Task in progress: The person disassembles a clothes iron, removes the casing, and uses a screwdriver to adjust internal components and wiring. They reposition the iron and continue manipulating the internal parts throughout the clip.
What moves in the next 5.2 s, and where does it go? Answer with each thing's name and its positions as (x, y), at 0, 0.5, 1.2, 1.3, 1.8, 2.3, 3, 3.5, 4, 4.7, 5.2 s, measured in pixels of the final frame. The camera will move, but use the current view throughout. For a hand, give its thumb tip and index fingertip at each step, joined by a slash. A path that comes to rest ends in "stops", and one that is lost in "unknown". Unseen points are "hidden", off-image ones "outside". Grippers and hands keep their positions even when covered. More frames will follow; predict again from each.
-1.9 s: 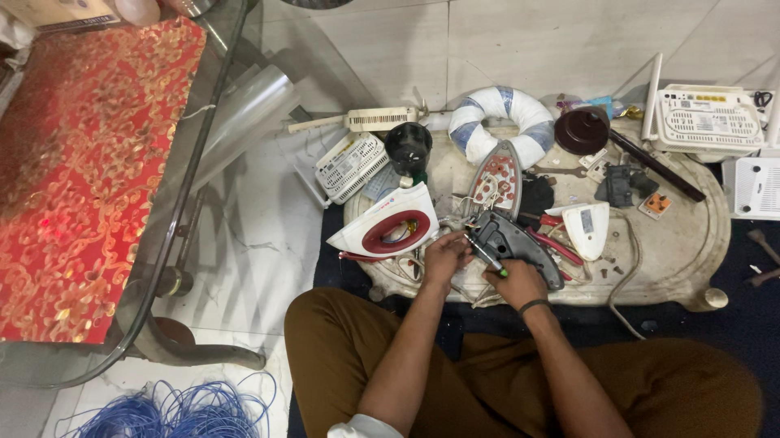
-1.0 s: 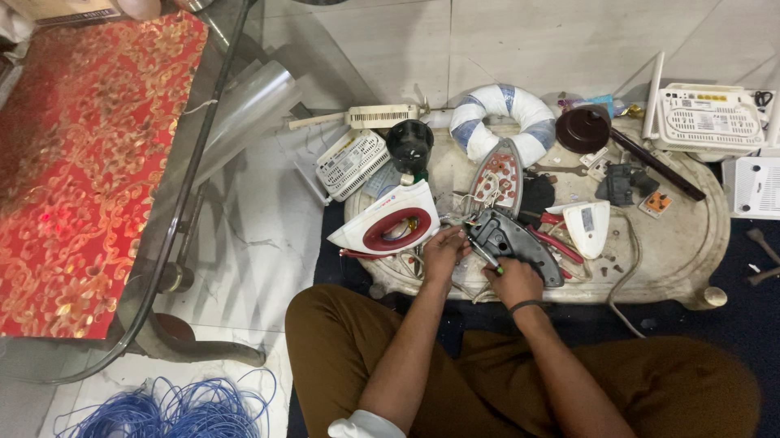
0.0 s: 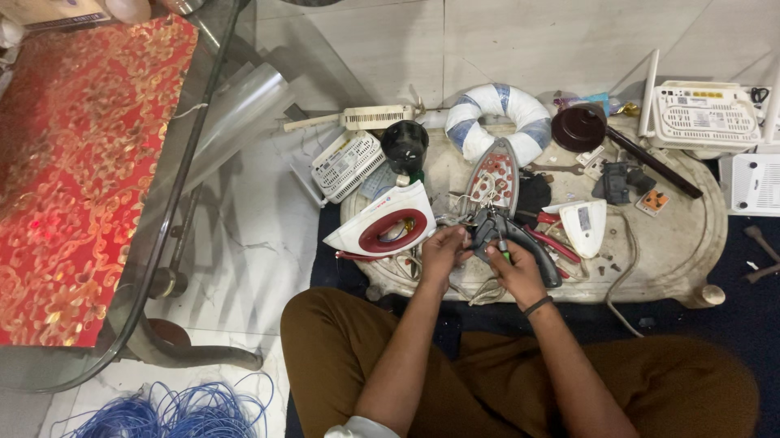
green-handled screwdriver: (500, 238) (507, 234) (511, 236) (511, 235) (511, 235) (509, 236) (511, 235) stops
left hand: (461, 232)/(464, 230) (468, 239)/(470, 233) (478, 241)/(481, 236) (478, 241)/(481, 235) (480, 241)/(482, 237) (484, 243)/(486, 238) stops
right hand: (490, 250)/(486, 252) (493, 249)/(491, 246) (491, 246)/(494, 243) (491, 245)/(494, 243) (492, 246)/(496, 241) stops

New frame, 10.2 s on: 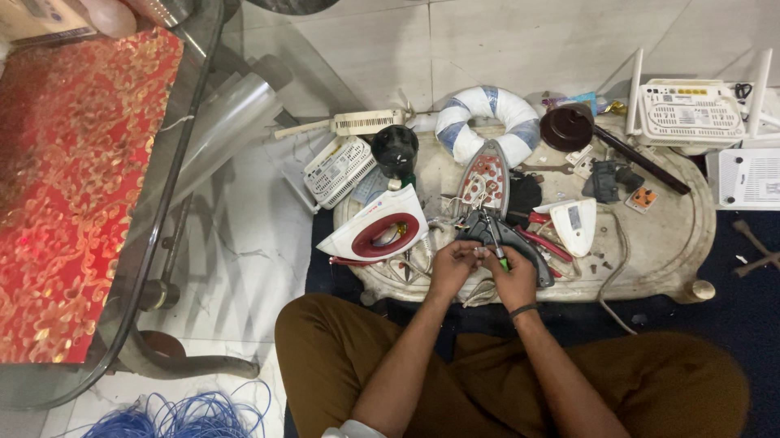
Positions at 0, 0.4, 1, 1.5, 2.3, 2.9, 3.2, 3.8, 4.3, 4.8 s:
left hand: (478, 252)/(480, 247) (475, 252)/(478, 245) (475, 253)/(478, 246) (476, 254)/(477, 248) (472, 248)/(474, 241) (467, 246)/(469, 240) (472, 248)/(476, 241) (453, 243)/(458, 238) (443, 244)/(445, 238) (442, 251)/(447, 244)
right hand: (486, 254)/(487, 249) (484, 253)/(486, 250) (485, 254)/(487, 249) (485, 253)/(488, 249) (478, 250)/(481, 243) (475, 254)/(478, 239) (482, 249)/(481, 243) (486, 247)/(494, 233) (484, 251)/(517, 224) (483, 249)/(515, 223)

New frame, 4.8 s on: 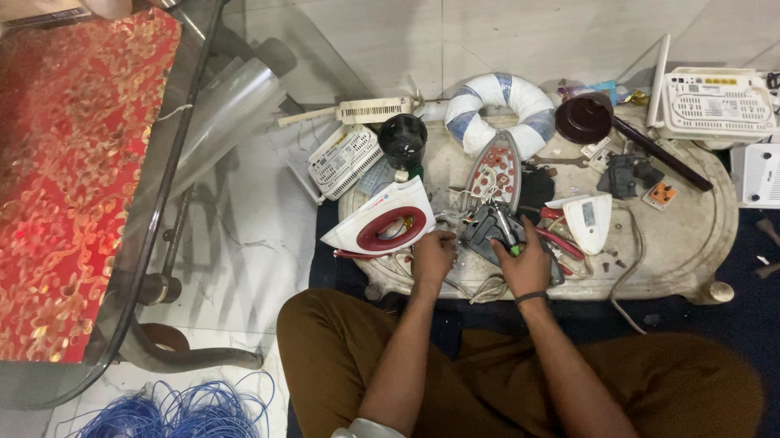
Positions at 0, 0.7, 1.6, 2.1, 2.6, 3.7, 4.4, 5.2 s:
green-handled screwdriver: (507, 231) (511, 230) (511, 230) (504, 235) (499, 242) (535, 230) (504, 229) (475, 256)
left hand: (449, 244)/(454, 236) (451, 250)/(460, 247) (458, 235)/(455, 227) (459, 234)/(462, 231) (458, 235)/(450, 228) (462, 226)/(457, 223) (458, 219)/(456, 211) (409, 255)/(414, 249)
right hand: (492, 243)/(525, 215) (501, 239)/(517, 219) (506, 240)/(527, 221) (509, 244)/(521, 224) (508, 253)/(523, 243) (534, 244)/(543, 229) (494, 243)/(511, 209) (480, 261)/(474, 241)

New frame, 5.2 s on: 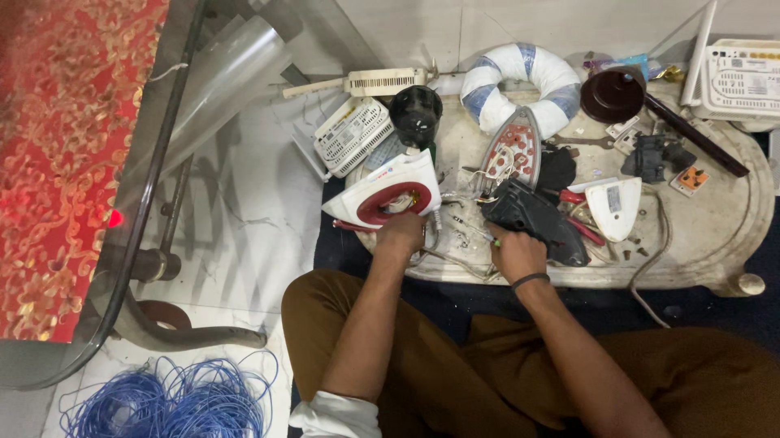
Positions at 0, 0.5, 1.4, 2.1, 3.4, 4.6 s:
green-handled screwdriver: (489, 238) (518, 219) (534, 192) (500, 156) (473, 158) (547, 145)
dark grey iron casing: (534, 219) (530, 217) (524, 212) (527, 190) (520, 165) (512, 166)
grey braided power cord with wires: (485, 274) (497, 262) stops
left hand: (418, 236)/(424, 230) (441, 221)/(435, 222) (461, 212)/(468, 194) (465, 205)/(465, 192) (473, 211)/(462, 192) (483, 201)/(467, 175)
right hand: (493, 244)/(487, 223) (512, 219)/(519, 209) (524, 208)/(539, 198) (515, 172)/(517, 155) (495, 157)/(488, 155) (531, 165)/(542, 154)

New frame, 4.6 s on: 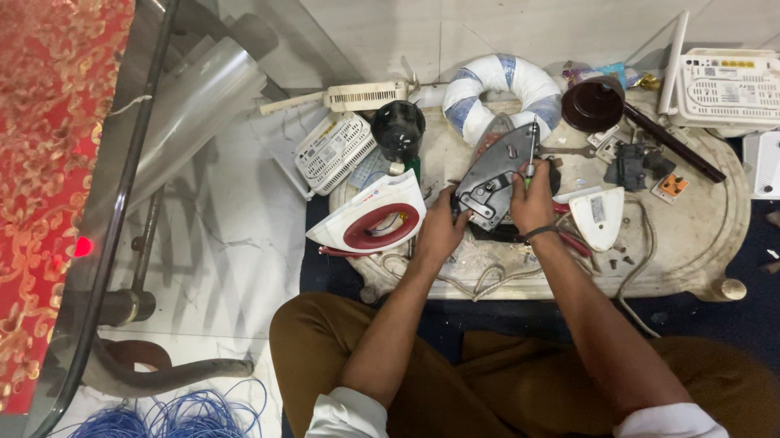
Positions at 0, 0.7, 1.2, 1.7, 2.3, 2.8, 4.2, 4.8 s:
green-handled screwdriver: (531, 155) (526, 163) (514, 195) (544, 183) (528, 192) (595, 169) (563, 186) (543, 233)
dark grey iron casing: (497, 176) (483, 166) (472, 193) (461, 186) (433, 177) (435, 179) (457, 186) (455, 183)
iron soleplate with red spots: (494, 136) (494, 136) (494, 136) (494, 136) (515, 189) (547, 168) (556, 151) (556, 151)
left hand: (468, 213)/(452, 186) (470, 185)/(439, 151) (476, 214)/(443, 161) (464, 198)/(434, 164) (435, 182)/(405, 155) (437, 184)/(408, 157) (464, 196)/(439, 173) (462, 191)/(436, 170)
right hand: (516, 175)/(527, 164) (502, 175)/(512, 152) (498, 194)/(493, 180) (519, 181)/(520, 178) (515, 201)/(524, 196) (572, 174)/(569, 175) (545, 183)/(542, 172) (547, 259)/(548, 238)

